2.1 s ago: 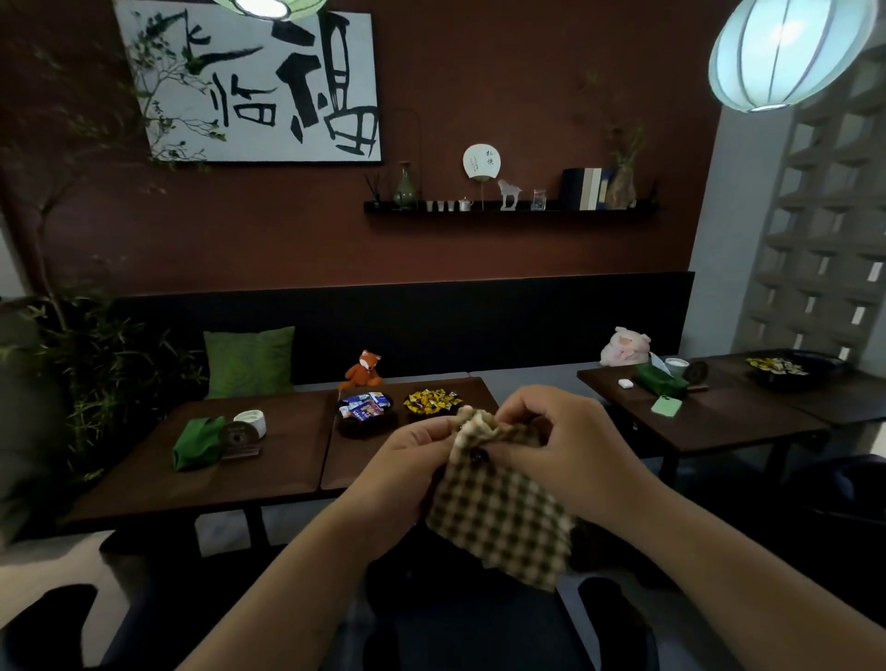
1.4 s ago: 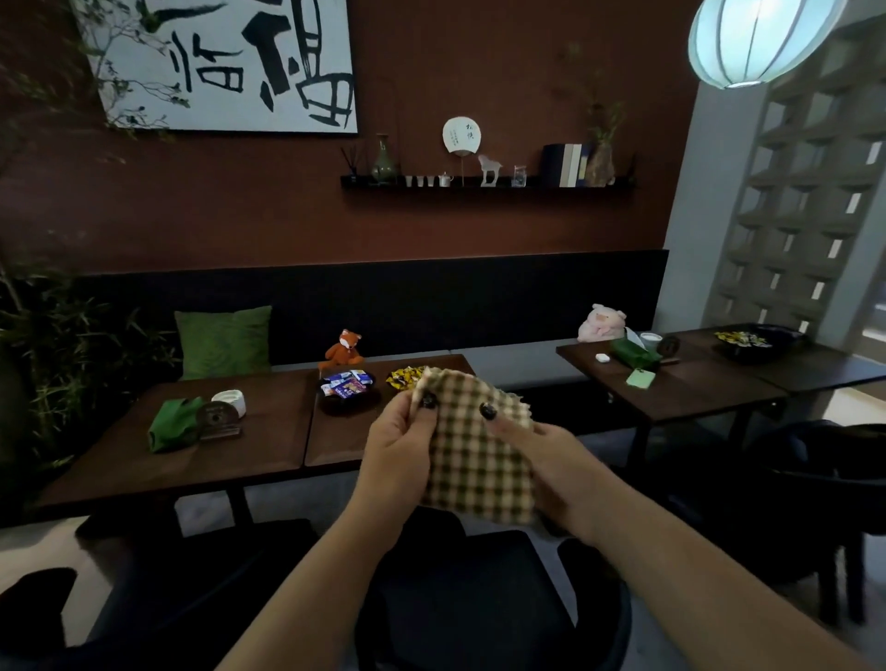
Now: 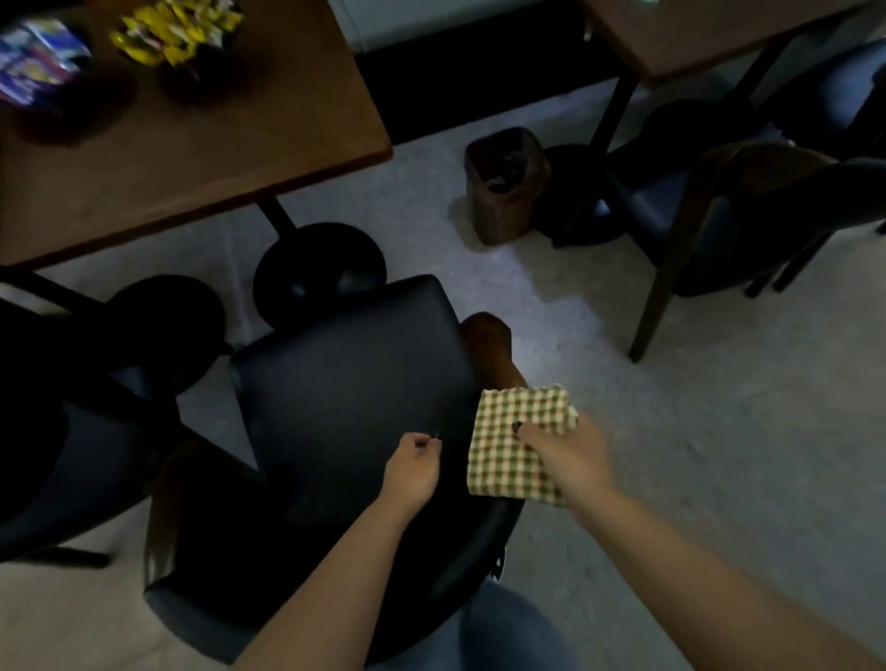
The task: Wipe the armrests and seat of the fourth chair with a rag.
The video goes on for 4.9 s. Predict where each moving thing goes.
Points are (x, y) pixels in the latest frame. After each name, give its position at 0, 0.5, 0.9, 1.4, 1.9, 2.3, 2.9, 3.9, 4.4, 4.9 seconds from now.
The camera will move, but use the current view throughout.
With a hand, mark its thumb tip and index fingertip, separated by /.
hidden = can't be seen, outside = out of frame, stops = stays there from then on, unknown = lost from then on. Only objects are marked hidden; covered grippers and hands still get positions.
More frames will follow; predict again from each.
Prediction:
green checkered rag: (515, 445) (509, 455) (496, 435) (464, 365) (453, 318) (458, 333) (464, 326) outside outside outside
black chair with wooden armrests: (353, 443) (356, 435) (352, 424) (334, 378) (328, 354) (330, 358) (337, 344) stops
left hand: (432, 435)/(431, 439) (452, 452)/(445, 485) (434, 434)/(423, 471) (410, 386)/(395, 416) (402, 355)/(395, 383) (402, 369)/(398, 398) (385, 334)/(395, 324) outside outside outside
right hand: (516, 423)/(533, 411) (503, 433)/(500, 417) (490, 418)/(487, 406) (460, 348)/(460, 338) (448, 303)/(446, 298) (452, 317)/(450, 309) (455, 312)/(469, 296) outside outside outside

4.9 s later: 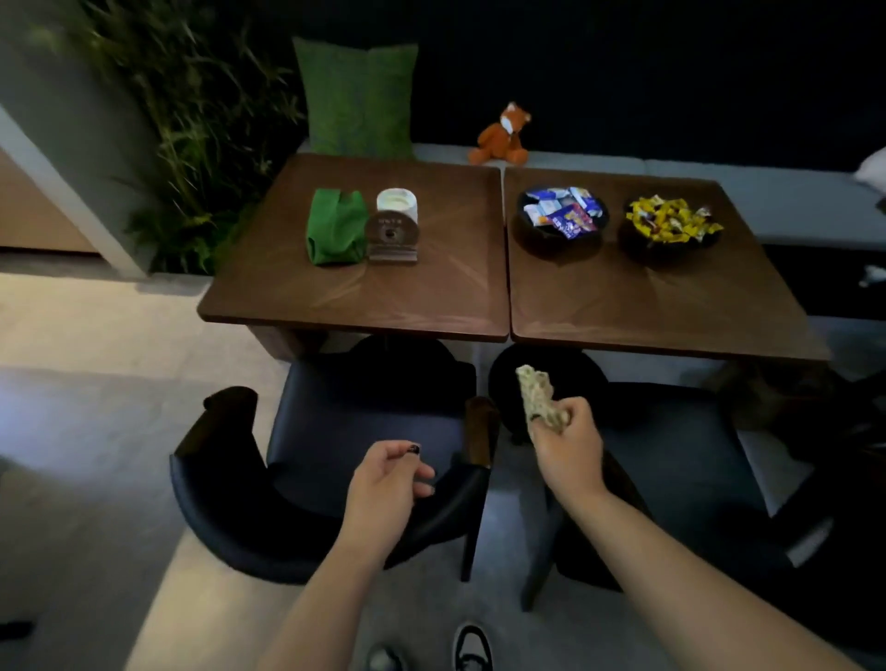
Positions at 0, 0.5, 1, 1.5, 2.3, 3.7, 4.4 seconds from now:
green checkered rag: (541, 398) (475, 441) (488, 404) (467, 418) (490, 417) hidden (468, 450)
left hand: (410, 457)/(416, 451) (409, 437)/(414, 440) (412, 450)/(415, 449) (444, 473)/(440, 476) (437, 477)/(444, 482) (438, 473)/(443, 479) (438, 468)/(440, 483)
right hand: (537, 418)/(548, 418) (444, 483)/(445, 463) (451, 440)/(455, 431) (457, 429)/(454, 423) (450, 455)/(459, 455) (488, 437)/(475, 442) (455, 459)/(457, 433)

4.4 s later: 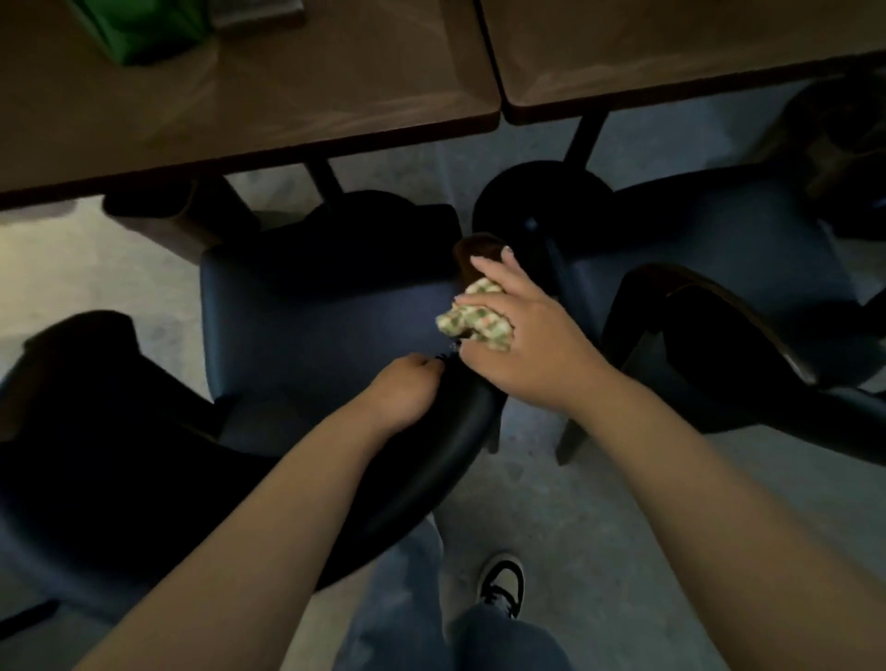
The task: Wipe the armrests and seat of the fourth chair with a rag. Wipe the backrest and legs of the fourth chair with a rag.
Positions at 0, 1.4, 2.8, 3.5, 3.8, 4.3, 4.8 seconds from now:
green checkered rag: (478, 318) (370, 469) (123, 405) (166, 391) (54, 400) (185, 414) (79, 417)
left hand: (434, 356)/(443, 375) (220, 519)/(246, 463) (67, 326)/(96, 347) (77, 328)/(94, 352) (75, 326)/(88, 355) (74, 328)/(84, 354) (76, 328)/(82, 349)
right hand: (458, 338)/(453, 295) (354, 473)/(385, 461) (115, 390)/(146, 400) (162, 395)/(169, 414) (56, 399)/(47, 435) (166, 395)/(171, 420) (94, 423)/(83, 424)

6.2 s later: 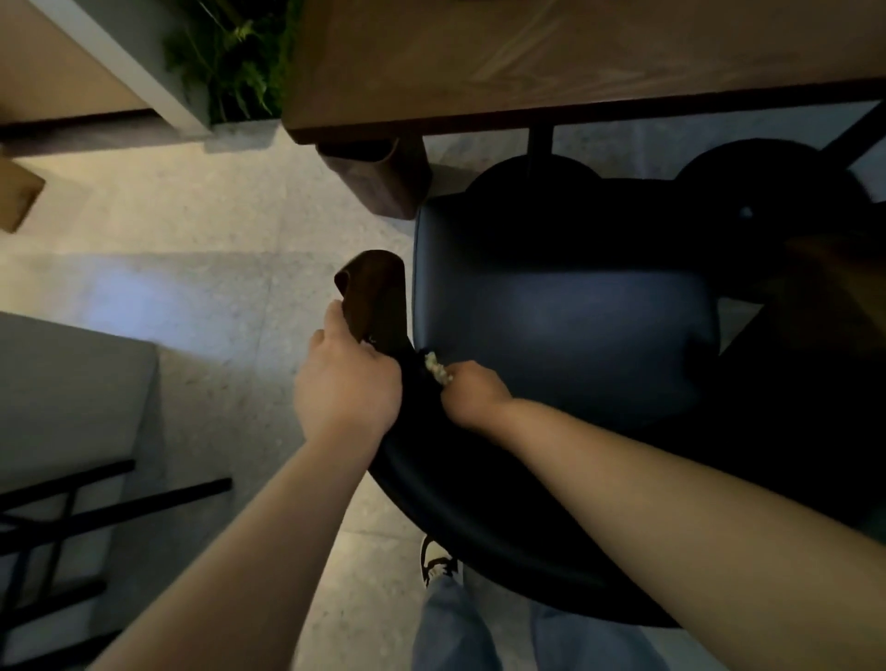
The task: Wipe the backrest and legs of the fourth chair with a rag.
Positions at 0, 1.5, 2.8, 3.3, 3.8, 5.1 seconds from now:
green checkered rag: (438, 368) (741, 459) (474, 350) (441, 400) (485, 400) hidden
left hand: (362, 346)/(346, 299) (406, 345)/(407, 324) (397, 343)/(432, 311) (399, 347)/(437, 325) (416, 353)/(440, 352) (436, 372)/(453, 374)
right hand: (451, 388)/(440, 383) (788, 460)/(713, 435) (494, 372)/(487, 361) (449, 404)/(421, 396) (497, 402)/(489, 404) (602, 401)/(658, 436)

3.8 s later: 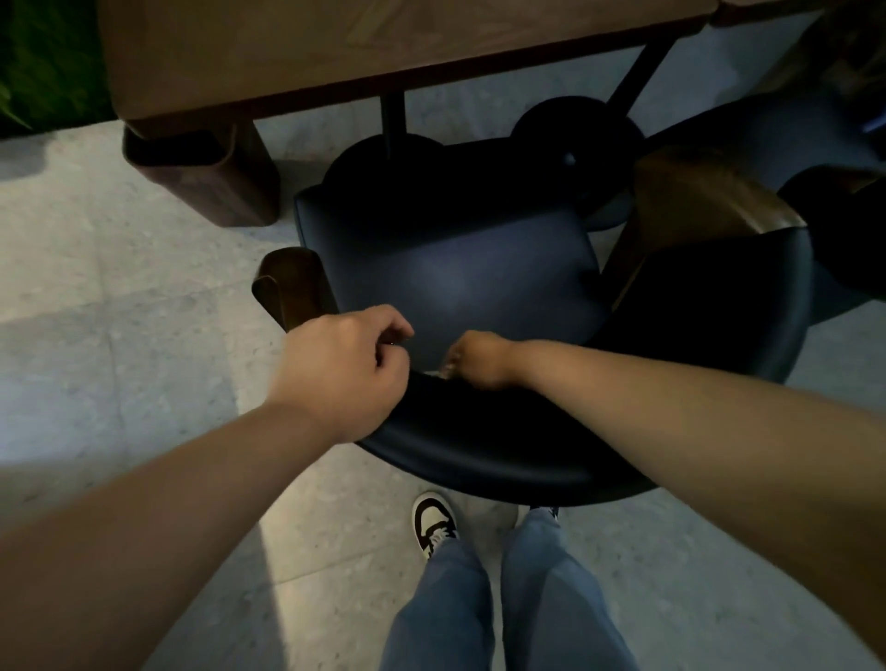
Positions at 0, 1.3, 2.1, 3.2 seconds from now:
green checkered rag: (446, 369) hidden hidden (529, 391)
left hand: (390, 335)/(410, 328) (416, 348)/(425, 348) stops
right hand: (459, 367)/(449, 372) (553, 330)/(600, 345) (605, 293)/(609, 274) (530, 391)/(542, 381)

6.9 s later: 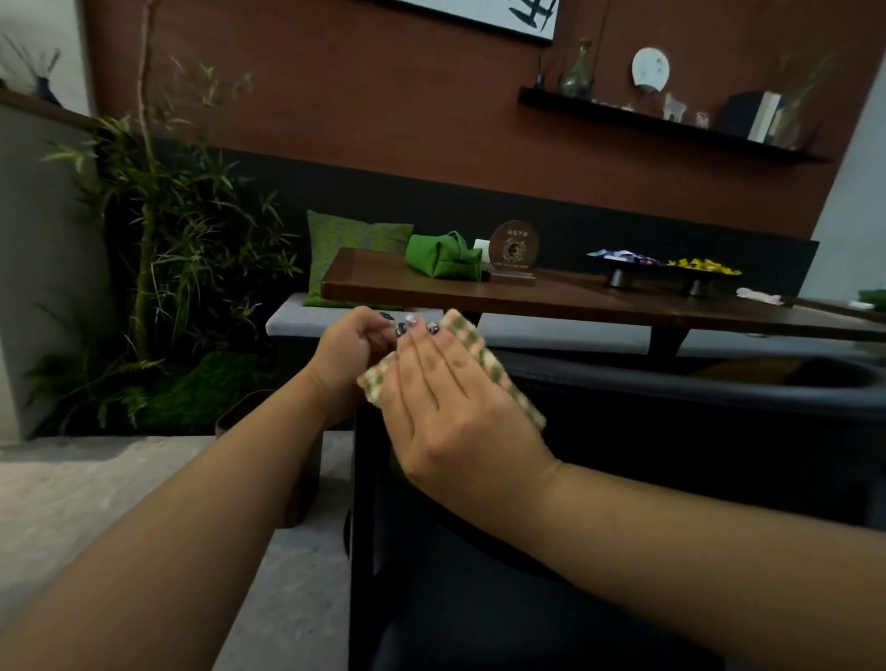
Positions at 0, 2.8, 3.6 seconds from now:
green checkered rag: (464, 360) (500, 484) (629, 385)
left hand: (392, 328)/(401, 341) (437, 335)/(440, 345) (499, 335)/(503, 364)
right hand: (415, 377)/(416, 339) (496, 554)/(475, 539) (611, 448)/(581, 419)

